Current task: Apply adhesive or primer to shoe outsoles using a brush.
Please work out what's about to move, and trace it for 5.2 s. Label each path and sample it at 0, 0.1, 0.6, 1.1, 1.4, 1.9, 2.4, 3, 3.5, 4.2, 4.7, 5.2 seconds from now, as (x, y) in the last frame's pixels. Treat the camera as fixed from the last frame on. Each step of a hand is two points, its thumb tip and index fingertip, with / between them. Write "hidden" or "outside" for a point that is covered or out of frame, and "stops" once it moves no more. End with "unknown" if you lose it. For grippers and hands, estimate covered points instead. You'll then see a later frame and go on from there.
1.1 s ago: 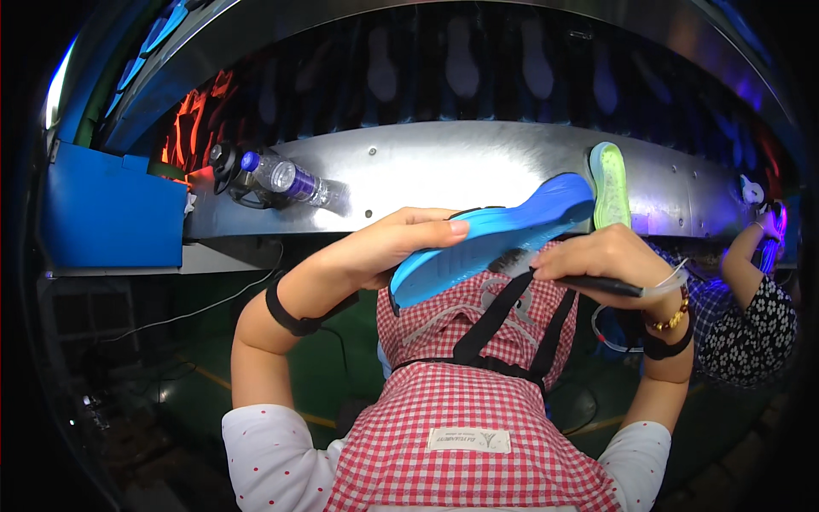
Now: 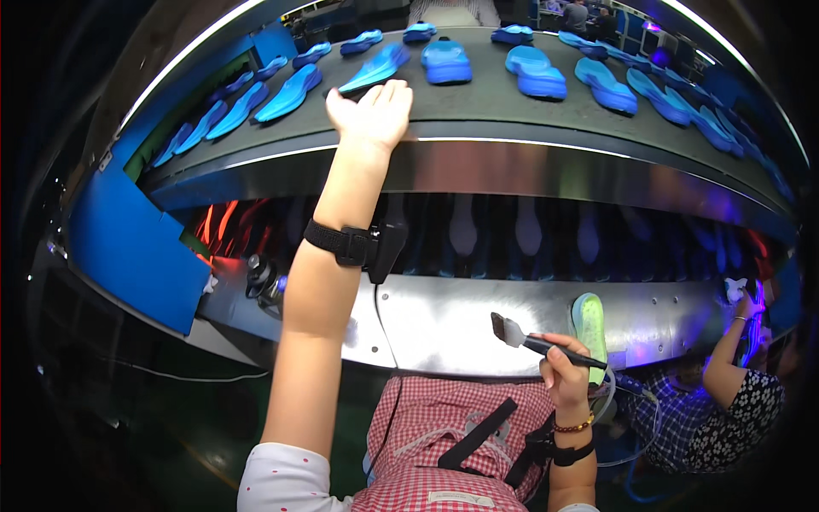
blue shoe outsole: (445, 61) (445, 61) (460, 95) (431, 332) (466, 365) (447, 357) (450, 355) (408, 328) (402, 322) (503, 361) (480, 367) (430, 344)
black-handled adhesive brush: (548, 347) (557, 348) (568, 345) (546, 347) (512, 331) (504, 399) (491, 379) (499, 406) (509, 395) (522, 426) (528, 415) (526, 420)
left hand: (354, 74)/(394, 74) (463, 55)/(442, 53) (457, 107)/(432, 93) (399, 316)/(453, 324) (422, 335)/(484, 339) (399, 324)/(464, 327) (391, 324)/(456, 314) (336, 319)/(422, 295) (332, 313)/(422, 291) (462, 352)/(488, 362) (433, 351)/(463, 359) (379, 310)/(435, 314)
right hand: (555, 352)/(548, 339) (562, 350)/(555, 339) (564, 354)/(568, 336) (547, 350)/(545, 335) (505, 333)/(504, 321) (492, 409)/(487, 394) (485, 391)/(477, 375) (493, 416)/(487, 401) (506, 413)/(500, 397) (510, 435)/(497, 423) (528, 426)/(518, 416) (516, 426)/(514, 408)

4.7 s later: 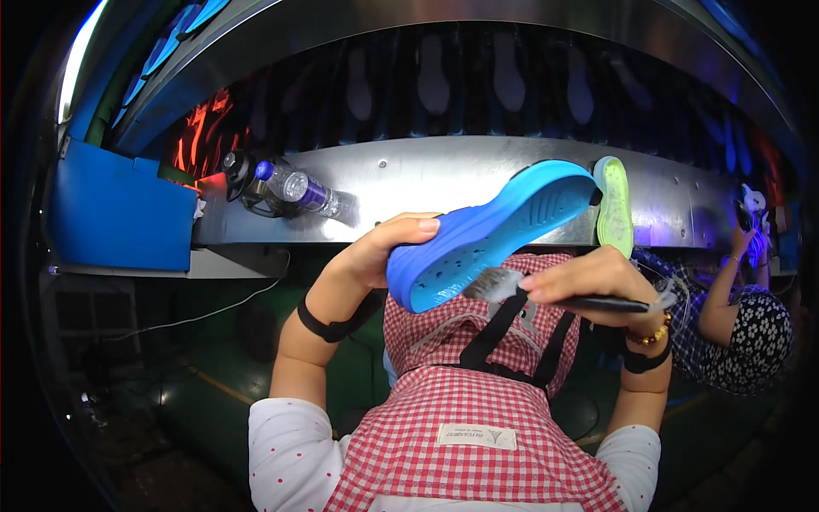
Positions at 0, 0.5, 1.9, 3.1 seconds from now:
blue shoe outsole: (493, 233) (428, 211) (392, 193) (464, 137)
black-handled adhesive brush: (558, 296) (557, 303) (532, 300) (516, 291)
left hand: (430, 216)/(470, 225) (361, 179)/(430, 173) (300, 185)/(387, 127) (380, 174)/(443, 157)
right hand: (559, 310)/(546, 296) (545, 310)/(541, 287) (527, 308)/(518, 288) (513, 311)/(501, 291)

